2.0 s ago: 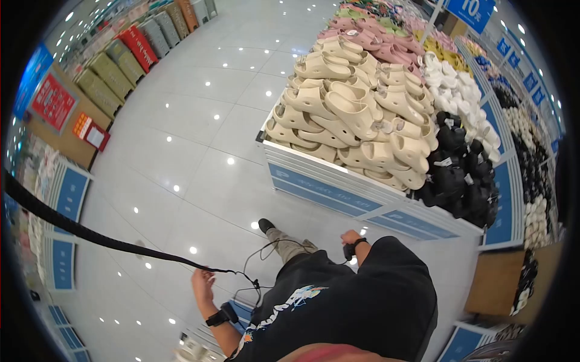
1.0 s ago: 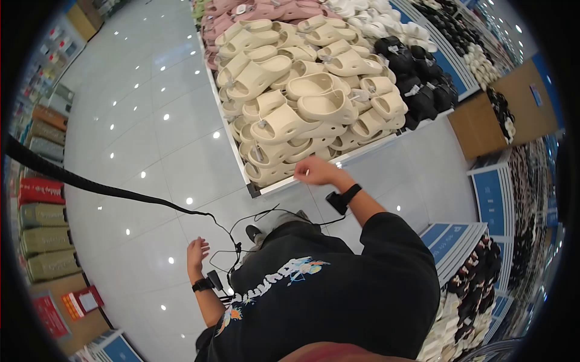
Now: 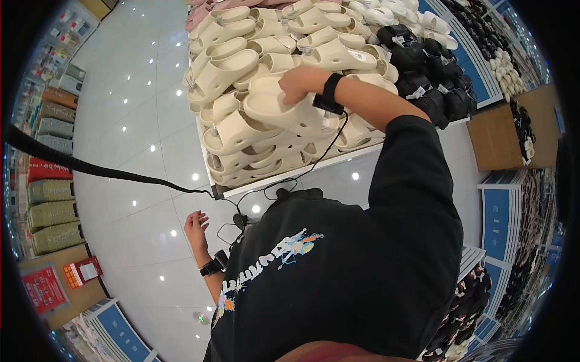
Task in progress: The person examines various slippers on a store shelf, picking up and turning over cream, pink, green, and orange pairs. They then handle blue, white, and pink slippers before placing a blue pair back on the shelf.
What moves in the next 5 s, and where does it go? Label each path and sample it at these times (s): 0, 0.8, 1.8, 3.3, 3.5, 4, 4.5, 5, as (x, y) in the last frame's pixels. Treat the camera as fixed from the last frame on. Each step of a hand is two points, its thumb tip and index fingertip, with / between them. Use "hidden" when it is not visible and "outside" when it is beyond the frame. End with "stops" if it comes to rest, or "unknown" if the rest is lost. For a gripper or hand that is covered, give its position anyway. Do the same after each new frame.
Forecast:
pair of cream slippers: (285, 104) (285, 87) (292, 103) (223, 117) stops
left hand: (195, 213)/(200, 212) (204, 212)/(210, 211) (214, 207)/(219, 207) (137, 263)/(142, 271) (131, 245)/(134, 254) (92, 208)/(93, 215) (85, 155)/(85, 161) (97, 71)/(98, 74)
right hand: (293, 99)/(295, 93) (293, 58)/(289, 64) (297, 87)/(295, 93) (131, 227)/(140, 225) (147, 206)/(156, 202) (99, 161)/(106, 160) (157, 146)/(164, 149) (158, 161)/(157, 164)

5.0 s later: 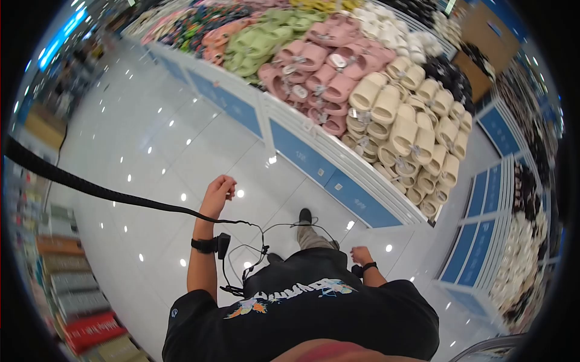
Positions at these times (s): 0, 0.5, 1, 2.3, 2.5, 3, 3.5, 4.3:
pair of pink slippers: (357, 65) (357, 65) (361, 60) (366, 52) (363, 61) (358, 60) (352, 59) (352, 59)
left hand: (231, 179)/(234, 185) (344, 48)/(347, 54) (365, 49)/(366, 56) (371, 54)/(364, 51) (368, 59)/(363, 57) (363, 59)/(361, 54) (273, 60)/(278, 64) (149, 146)/(154, 146)
right hand: (352, 248)/(350, 253) (357, 236)/(354, 237) (348, 237)/(344, 239) (316, 226)/(311, 228) (304, 230)/(301, 233) (298, 239)/(299, 243) (331, 236)/(332, 237) (265, 149)/(267, 154)

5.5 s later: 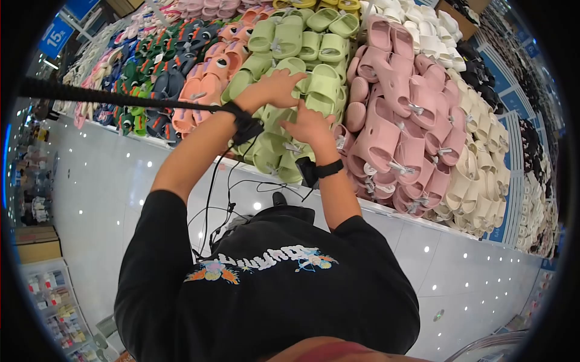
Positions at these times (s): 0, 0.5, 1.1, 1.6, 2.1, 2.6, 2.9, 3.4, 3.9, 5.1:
pair of pale green slippers: (308, 86) (308, 86) (306, 86) (301, 90) (293, 91) (272, 73) (212, 58) (203, 119) (203, 128) (246, 87)
pair of pale green slippers: (295, 127) (288, 129) (296, 129) (294, 138) (289, 141) (283, 144) (312, 120) (311, 90) (307, 94) (299, 94)
left hand: (298, 102)/(303, 76) (310, 101)/(316, 75) (310, 96)/(307, 73) (305, 100)/(299, 78) (293, 98)/(290, 88) (268, 75)/(263, 65) (202, 51)/(199, 48) (178, 113)/(183, 113) (178, 128)/(182, 127) (229, 93)/(233, 94)
right hand: (282, 126)/(296, 107) (273, 123)/(294, 123) (275, 138)/(297, 137) (274, 148)/(296, 144) (271, 157)/(294, 149) (271, 171)/(291, 159) (299, 144)/(322, 134) (295, 88)/(317, 90) (284, 103)/(308, 96) (252, 83)/(282, 64)

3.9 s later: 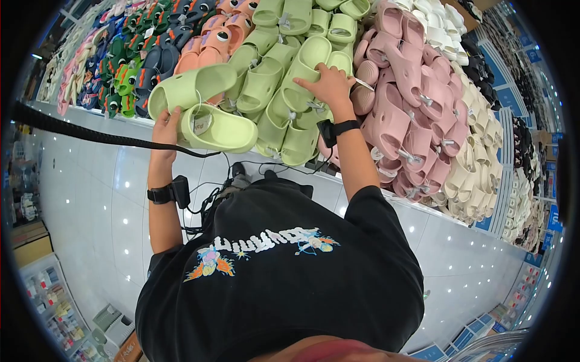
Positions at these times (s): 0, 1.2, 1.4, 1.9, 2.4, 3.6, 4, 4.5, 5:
pair of pale green slippers: (204, 107) (253, 63) (258, 58) (263, 52) (261, 57) (267, 60) (267, 60) (267, 60) (266, 52)
pair of pale green slippers: (320, 74) (321, 75) (321, 75) (321, 75) (319, 78) (338, 80) stops
left hand: (176, 107)/(180, 106) (234, 69)/(238, 70) (243, 62)/(252, 65) (250, 55)/(259, 60) (232, 71)/(219, 61) (100, 167)/(106, 158) (98, 148)/(107, 143) (162, 74)/(171, 62) (240, 61)/(235, 45)
right hand: (297, 82)/(319, 76) (265, 59)/(297, 41) (265, 58)/(283, 46) (274, 50)/(283, 44) (308, 92)/(334, 67) (303, 113)/(327, 93) (262, 113)/(284, 95) (293, 80)/(304, 54) (276, 75)/(279, 41)

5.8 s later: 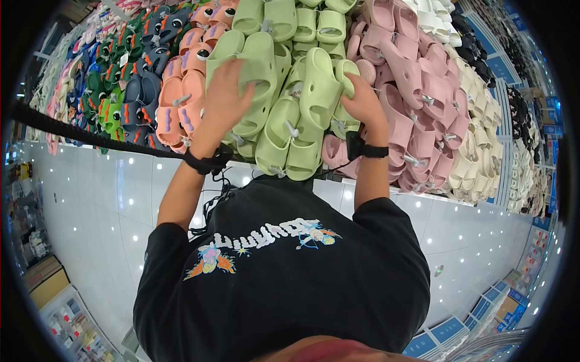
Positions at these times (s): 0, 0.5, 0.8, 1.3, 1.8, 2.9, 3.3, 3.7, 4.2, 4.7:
pair of pale green slippers: (332, 89) (332, 88) (326, 56) (321, 57) stops
pair of pale green slippers: (290, 141) (290, 141) (290, 141) (290, 141) (291, 138) (297, 130) (293, 130) (297, 135) stops
left hand: (252, 85)/(244, 60) (325, 97)/(326, 79) (312, 63)/(311, 52) (310, 52)/(311, 39) (277, 147)/(285, 131) (270, 144)/(279, 125) (240, 151)/(244, 134) (100, 187)/(105, 188) (100, 218)/(104, 216) (153, 148)/(146, 118)
right hand: (344, 91)/(347, 69) (346, 96)/(349, 80) (339, 69)/(343, 54) (330, 59)/(332, 47) (306, 155)/(306, 135) (306, 154)/(310, 133) (294, 153)/(305, 134) (214, 184)/(217, 174) (178, 156)/(172, 137) (184, 139)/(172, 106)

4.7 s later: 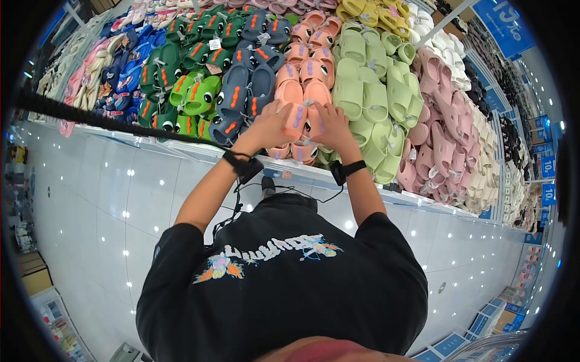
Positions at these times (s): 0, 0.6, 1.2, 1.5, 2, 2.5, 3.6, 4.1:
left hand: (289, 138)/(289, 106) (290, 123)/(291, 100) (288, 119)/(290, 97) (291, 118)/(292, 95) (271, 121)/(270, 100) (155, 166)/(160, 166) (143, 130)/(143, 118) (175, 94)/(189, 75)
right hand: (316, 138)/(317, 104) (311, 123)/(314, 109) (312, 114)/(315, 109) (311, 106)/(311, 103) (313, 122)/(320, 111) (262, 141)/(265, 131) (185, 107)/(189, 88) (194, 104)/(197, 81)

